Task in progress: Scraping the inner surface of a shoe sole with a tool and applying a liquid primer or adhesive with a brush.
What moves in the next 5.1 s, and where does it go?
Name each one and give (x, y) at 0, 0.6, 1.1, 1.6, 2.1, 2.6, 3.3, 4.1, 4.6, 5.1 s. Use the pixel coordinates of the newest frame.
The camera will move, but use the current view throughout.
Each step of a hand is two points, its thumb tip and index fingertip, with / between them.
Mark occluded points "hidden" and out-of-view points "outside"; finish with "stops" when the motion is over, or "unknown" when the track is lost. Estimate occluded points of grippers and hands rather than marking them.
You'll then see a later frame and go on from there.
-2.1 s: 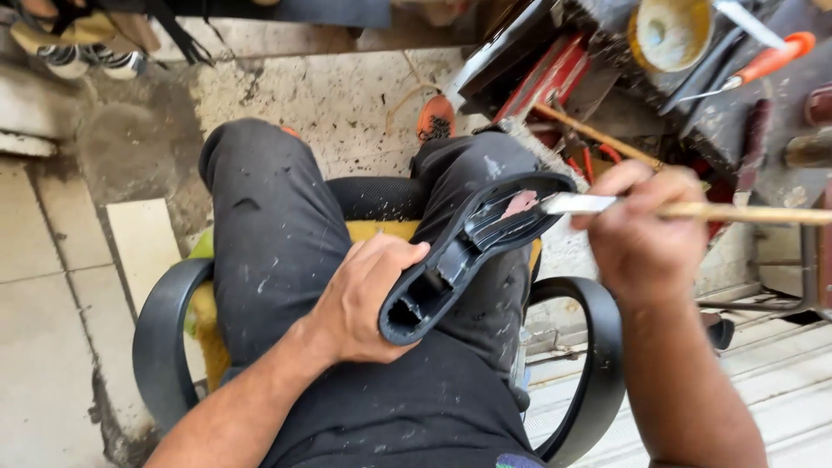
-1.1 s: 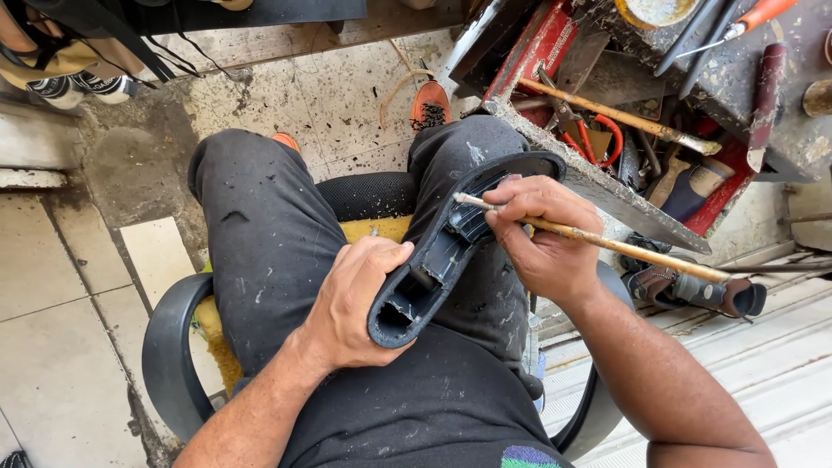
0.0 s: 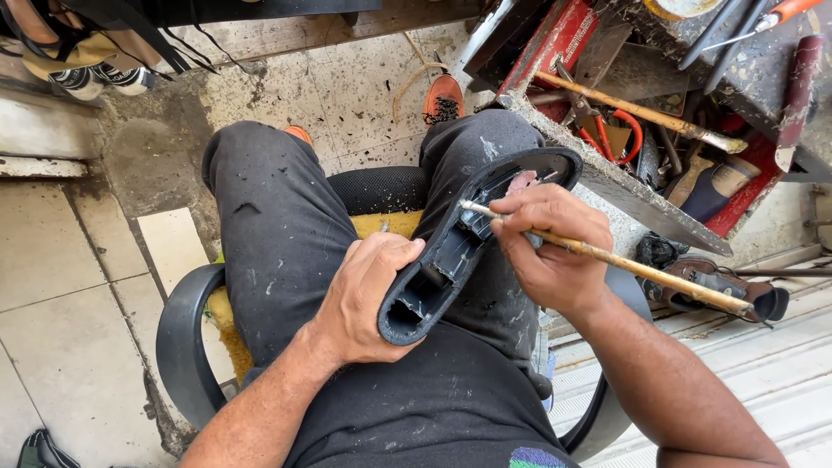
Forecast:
black shoe sole: (464, 241) (466, 239) (464, 239) (463, 239) (464, 238) (467, 238) (490, 223) stops
long wooden-handled brush: (608, 257) (607, 255) (603, 256) (610, 246) (622, 256) (611, 235) outside (755, 174) (613, 280) (629, 260)
left hand: (426, 318)/(423, 247) (427, 315)/(423, 248) (427, 316)/(423, 247) (427, 315)/(423, 248) (426, 316)/(422, 248) (428, 315)/(425, 245) (445, 296)/(442, 223) (451, 284)/(443, 224) (448, 290)/(447, 224) (452, 292)/(444, 225)
right hand: (489, 217)/(501, 231) (512, 193)/(519, 210) (502, 199)/(511, 218) (499, 202)/(508, 223) (527, 186)/(536, 204) (489, 218)/(509, 229) outside (660, 172)/(690, 166) (495, 254)/(513, 260) (509, 226)/(525, 238)

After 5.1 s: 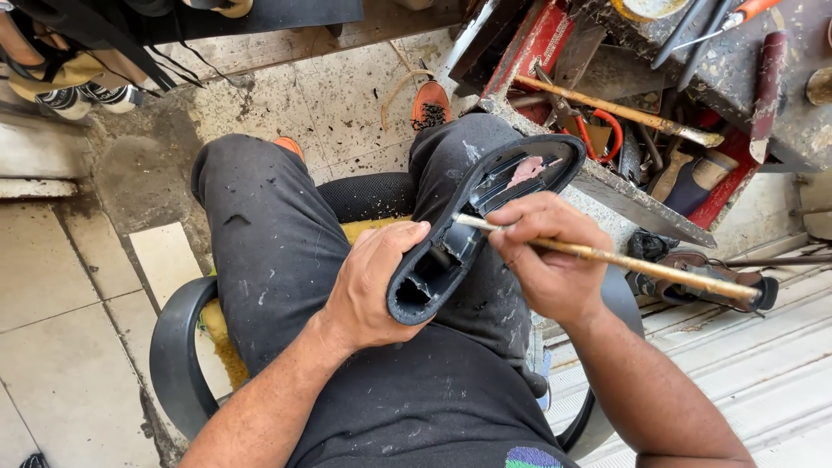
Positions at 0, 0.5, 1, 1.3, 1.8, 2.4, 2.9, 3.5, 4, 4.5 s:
long wooden-handled brush: (606, 256) (590, 307) (586, 319) (600, 292) (613, 244) (613, 220) outside outside (572, 328) (589, 307)
right hand: (490, 228)/(506, 239) (469, 265)/(478, 279) (469, 265)/(476, 281) (482, 246)/(490, 261) (495, 214)/(510, 227) (510, 179)/(522, 194) outside outside (448, 293)/(468, 303) (470, 260)/(486, 270)

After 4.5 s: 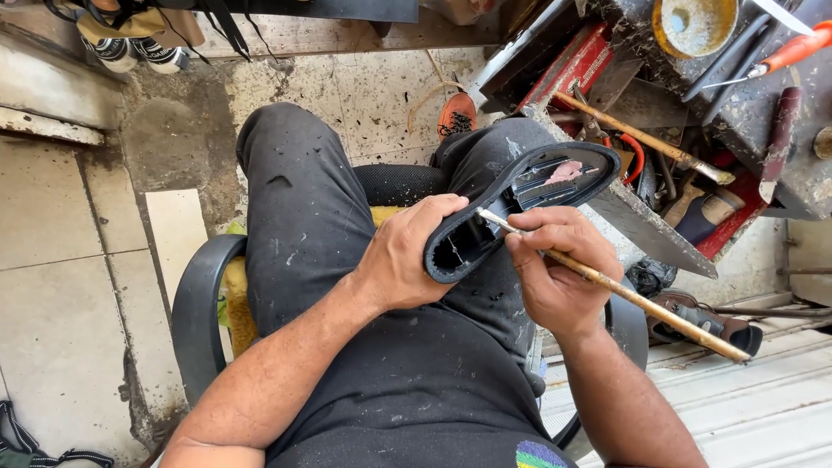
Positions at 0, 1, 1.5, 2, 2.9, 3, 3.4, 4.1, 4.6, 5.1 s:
black shoe sole: (510, 208) (509, 207) (506, 205) (510, 195) (514, 192) stops
long wooden-handled brush: (614, 286) (598, 309) (642, 217) outside (738, 146) (669, 232) (594, 259) (633, 250) (596, 266) (627, 244)
left hand: (462, 259)/(465, 204) (455, 259)/(466, 203) (460, 259)/(466, 202) (462, 238)/(456, 174) (468, 222)/(466, 174) (467, 224)/(466, 178) (457, 230)/(461, 183) stops
right hand: (507, 235)/(522, 245) (498, 241)/(504, 258) (544, 175)/(557, 188) (735, 36)/(752, 42) (644, 140)/(670, 137) (542, 217)/(567, 216) (463, 237)/(482, 240) (506, 196)/(526, 210) (456, 242)/(476, 252) (489, 203)/(512, 213)

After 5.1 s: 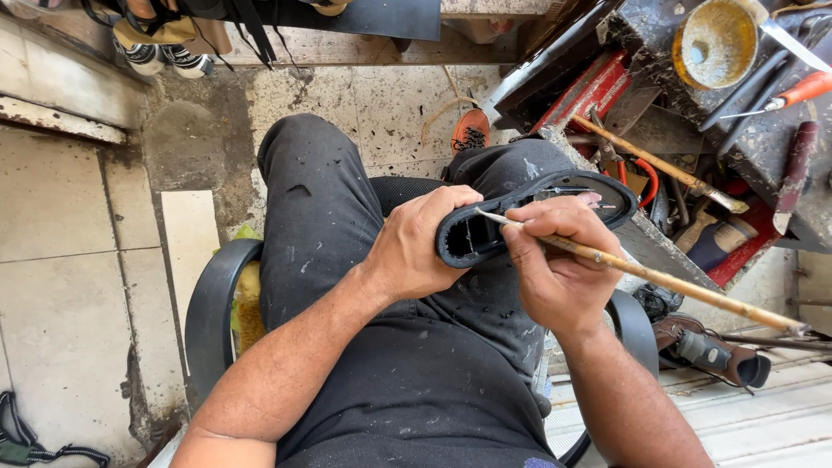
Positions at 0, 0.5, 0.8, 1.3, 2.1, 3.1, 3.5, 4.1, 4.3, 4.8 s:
black shoe sole: (530, 211) (531, 210) (533, 212) (526, 210) (449, 285) (493, 350) (487, 347) stops
long wooden-handled brush: (640, 270) (637, 270) (653, 275) (678, 275) outside (751, 380) (767, 380) (771, 366) (783, 346) (794, 348)
left hand: (472, 248)/(477, 204) (476, 249)/(480, 203) (474, 250)/(478, 203) (463, 248)/(475, 190) (412, 248)/(452, 200) (549, 207)/(560, 235) (545, 207)/(555, 234) (532, 202)/(543, 228) stops
right hand: (505, 223)/(527, 234) (515, 219)/(536, 232) (532, 217)/(555, 230) (515, 250)/(539, 265) (743, 33)/(745, 34) (579, 285)/(597, 309) (596, 284)/(613, 307) (582, 295)/(599, 319) (588, 283)/(606, 306) (583, 282)/(598, 310)

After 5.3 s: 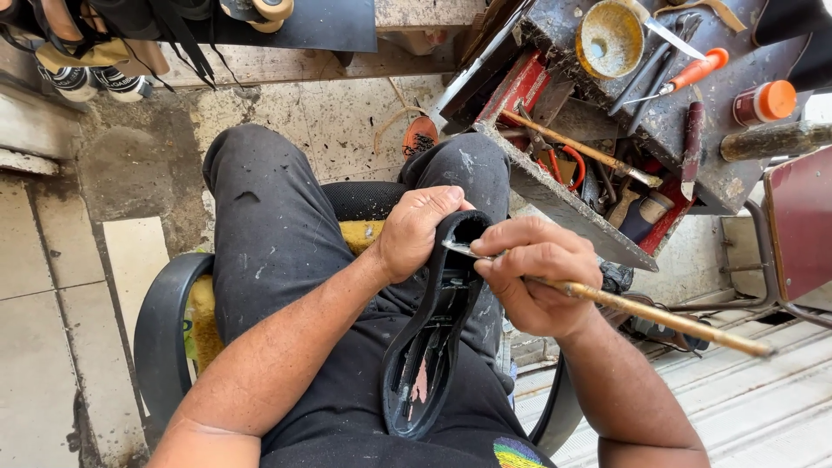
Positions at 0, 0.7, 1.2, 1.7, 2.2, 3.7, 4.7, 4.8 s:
black shoe sole: (437, 322) (430, 316) (447, 295) (444, 299) (446, 310) stops
long wooden-handled brush: (608, 299) (719, 202) (682, 27) (745, 56) (600, 275) (598, 286) (614, 266) (631, 255)
left hand: (467, 186)/(480, 211) (448, 184)/(466, 207) (446, 199)/(470, 206) (451, 191)/(468, 213) (454, 194)/(470, 214) (455, 196)/(471, 211) (460, 202)/(475, 217) (460, 202)/(475, 219)
right hand: (483, 252)/(497, 270) (564, 197)/(583, 218) (620, 37)/(619, 40) (667, 51)/(686, 41) (491, 271)/(507, 278) (481, 270)/(486, 286) (505, 219)/(516, 230) (513, 213)/(529, 223)

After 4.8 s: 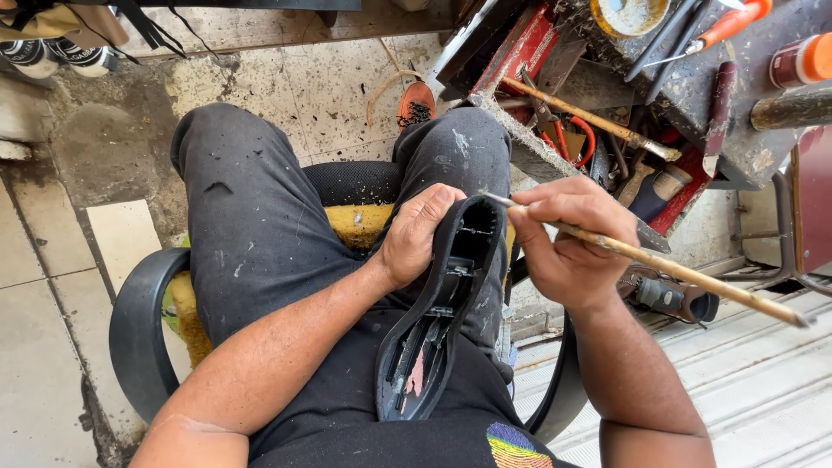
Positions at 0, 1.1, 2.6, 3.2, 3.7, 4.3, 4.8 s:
long wooden-handled brush: (645, 259) (685, 241) (763, 43) (576, 332) (604, 290) (623, 247) (662, 220)
left hand: (452, 188)/(469, 204) (446, 185)/(466, 205) (435, 212)/(456, 193) stops
right hand: (509, 208)/(527, 220) (525, 211)/(539, 229) (700, 34)/(726, 26) (473, 300)/(481, 317) (489, 258)/(499, 274) (505, 203)/(519, 222) (524, 189)/(544, 201)

